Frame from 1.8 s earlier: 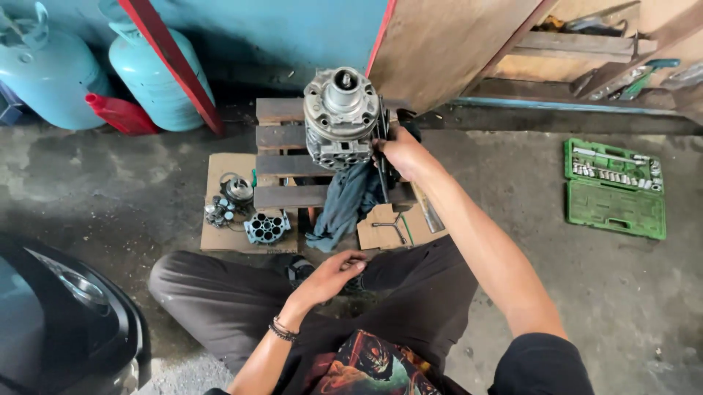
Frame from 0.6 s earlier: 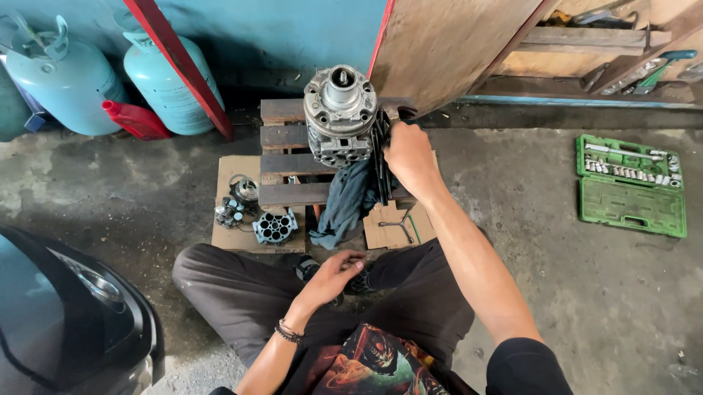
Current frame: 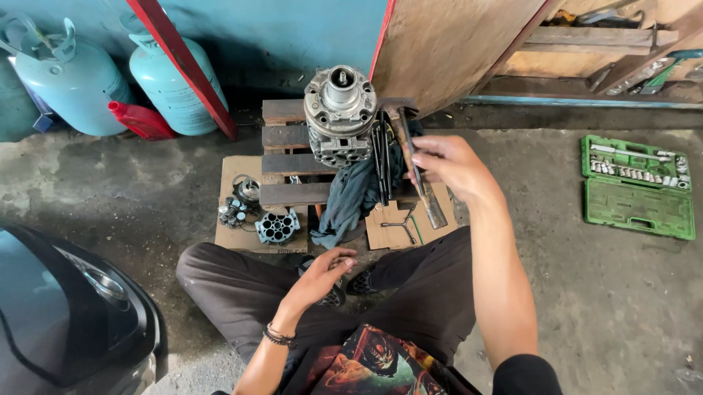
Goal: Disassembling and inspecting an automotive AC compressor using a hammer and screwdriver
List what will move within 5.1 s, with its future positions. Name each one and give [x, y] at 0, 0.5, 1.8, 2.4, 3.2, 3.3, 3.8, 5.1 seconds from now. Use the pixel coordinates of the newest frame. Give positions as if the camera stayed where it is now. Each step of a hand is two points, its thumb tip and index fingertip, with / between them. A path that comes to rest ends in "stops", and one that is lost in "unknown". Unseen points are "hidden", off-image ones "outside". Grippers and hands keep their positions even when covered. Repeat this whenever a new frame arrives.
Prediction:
dark teal rag: [350, 200] [350, 200] [327, 214] [343, 202] [351, 201] [351, 203] [350, 204] [346, 198]
long black bolt: [412, 156] [403, 197] [350, 222] [322, 207] [300, 205] [313, 204] [314, 200] [347, 234]
left hand: [349, 259]/[355, 253] [377, 241]/[377, 214] [273, 254]/[269, 226] [307, 228]/[317, 235] [337, 233]/[350, 235] [342, 233]/[355, 239] [348, 234]/[364, 237] [308, 203]/[327, 195]
right hand: [411, 157]/[412, 144] [402, 205]/[407, 187] [376, 247]/[367, 256] [352, 240]/[340, 256] [354, 237]/[346, 232] [355, 236]/[348, 238] [355, 233]/[351, 258] [376, 258]/[377, 276]

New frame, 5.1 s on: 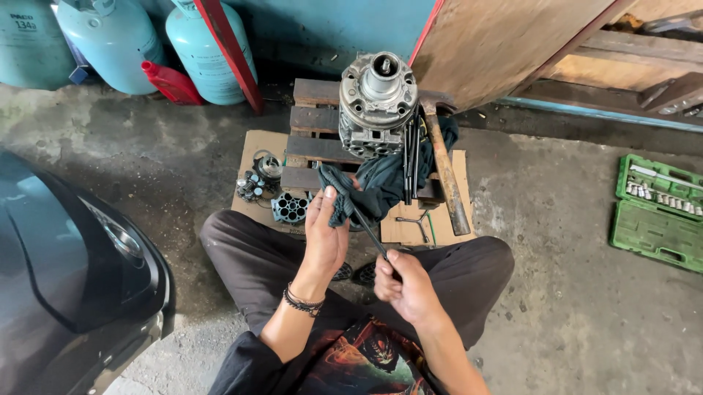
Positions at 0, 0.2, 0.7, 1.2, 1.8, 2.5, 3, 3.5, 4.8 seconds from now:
long black bolt: [365, 225] [371, 224] [373, 224] [373, 224] [378, 232] [368, 221] [375, 223] [392, 227] [387, 253]
left hand: [330, 189]/[350, 183] [335, 191]/[354, 187] [336, 195]/[356, 192] [337, 193]/[357, 190] [335, 193]/[351, 188] [320, 187]/[333, 180] [311, 187]/[322, 174] [317, 195]/[319, 177] [385, 254]/[397, 252]
right hand: [391, 253]/[390, 271] [390, 257]/[393, 248] [391, 248]/[385, 248] [386, 251]/[387, 247] [391, 251]/[388, 237] [393, 245]/[388, 235] [395, 243]/[396, 231] [432, 231]/[429, 223] [389, 247]/[391, 226]

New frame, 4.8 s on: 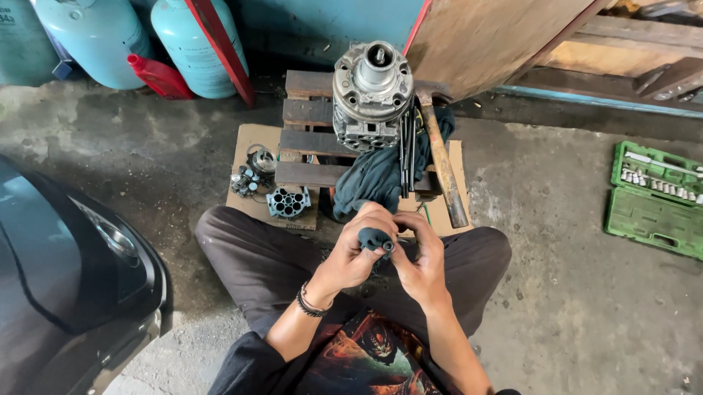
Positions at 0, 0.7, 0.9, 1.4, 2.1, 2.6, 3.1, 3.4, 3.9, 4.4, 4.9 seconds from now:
long black bolt: [387, 245] [386, 239] [391, 232] [392, 221] [385, 226] [384, 229] [356, 217] [361, 219] [364, 222] [391, 231] [405, 217]
left hand: [385, 245]/[397, 243] [381, 237]/[398, 237] [384, 230]/[399, 230] [375, 219]/[396, 208] [376, 220]/[393, 221] [380, 229]/[394, 226] [356, 220]/[369, 214] [358, 223]/[369, 219] [361, 224]/[376, 221] [384, 230]/[394, 226] [379, 222]/[387, 216]
right hand: [389, 239]/[390, 217] [418, 237]/[414, 236] [412, 235]/[410, 235] [399, 226]/[401, 219] [415, 231]/[405, 232] [407, 224]/[400, 223] [382, 234]/[378, 232] [388, 234]/[384, 226] [381, 242]/[378, 233] [386, 238]/[394, 220] [407, 218]/[410, 212]

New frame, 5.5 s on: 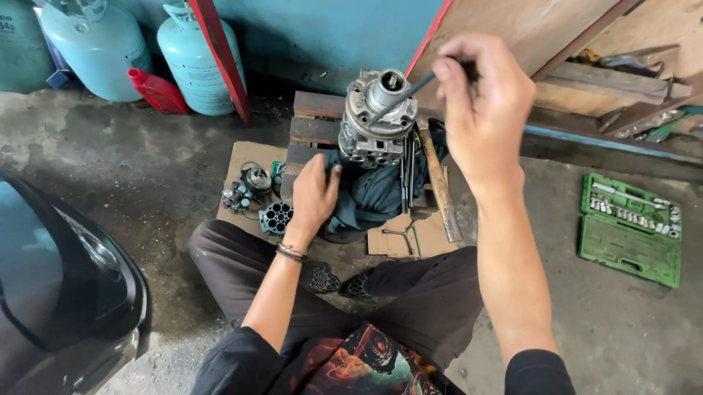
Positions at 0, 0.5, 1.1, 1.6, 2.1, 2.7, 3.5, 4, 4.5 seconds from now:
long black bolt: [404, 94] [388, 86] [386, 79] [374, 107] [369, 116] stops
long black bolt: hidden hidden hidden hidden hidden hidden [411, 159] [427, 159] [435, 189]
left hand: [338, 169]/[331, 168] [340, 168]/[330, 172] [339, 166]/[330, 169] [339, 166]/[331, 167] [340, 167]/[327, 157] [342, 166]/[328, 143] [343, 164]/[329, 146] [340, 164]/[328, 146] [283, 171]/[290, 157]
right hand: [439, 59]/[442, 53] [403, 52]/[404, 42] [398, 48]/[399, 32] [385, 94]/[382, 82] [416, 122]/[413, 110] [434, 187]/[433, 186] [405, 163]/[420, 174] [425, 165]/[428, 178] [411, 212]/[407, 206]

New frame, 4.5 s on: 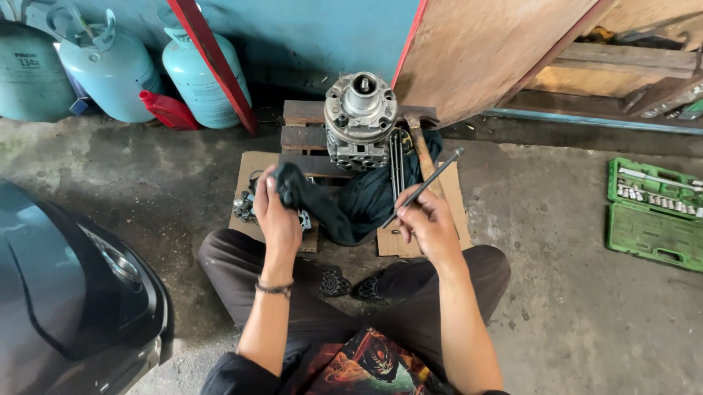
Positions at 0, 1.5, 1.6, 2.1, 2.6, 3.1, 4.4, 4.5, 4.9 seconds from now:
dark teal rag: [346, 203] [368, 200] [369, 198] [368, 198] [365, 197] stops
long black bolt: [422, 188] [380, 223] [381, 230] [384, 236] [381, 233] [391, 234] [403, 248] [407, 244] [402, 248]
left hand: [271, 180]/[278, 166] [372, 228]/[365, 213] [375, 233]/[362, 220] [375, 240]/[367, 226] [379, 239]/[379, 226] [380, 242]/[384, 230] [362, 253]/[367, 240] [356, 252]/[360, 239] [361, 244]/[371, 235]
right hand: [399, 212]/[396, 206] [390, 240]/[384, 231] [388, 234]/[376, 222] [387, 237]/[386, 233] [390, 228]/[392, 236] [401, 227]/[414, 257] [449, 238]/[449, 264] [455, 238]/[453, 266] [447, 236]/[450, 268]

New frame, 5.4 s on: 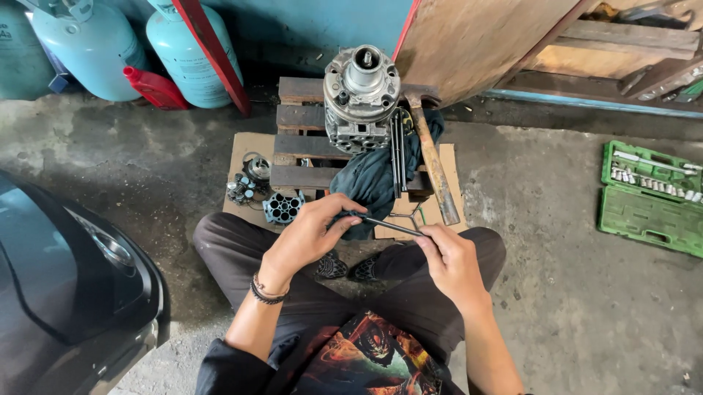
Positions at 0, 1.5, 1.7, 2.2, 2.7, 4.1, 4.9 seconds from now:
dark teal rag: [365, 187] [372, 187] [372, 188] [370, 185] [341, 181] [347, 183] [347, 183]
long black bolt: [389, 225] [383, 228] [382, 226] [377, 225] [382, 233] [391, 220] [423, 94]
left hand: [355, 218]/[363, 214] [357, 202]/[350, 194] [356, 197]/[350, 189] [351, 192]/[344, 181] [280, 149]/[275, 138] [302, 167]/[300, 173] [332, 156]/[317, 166]
right hand: [422, 236]/[415, 239] [403, 242]/[393, 246] [398, 245]/[390, 257] [391, 240]/[383, 241] [399, 248]/[400, 264] [418, 248]/[407, 261] [457, 89]/[455, 80]

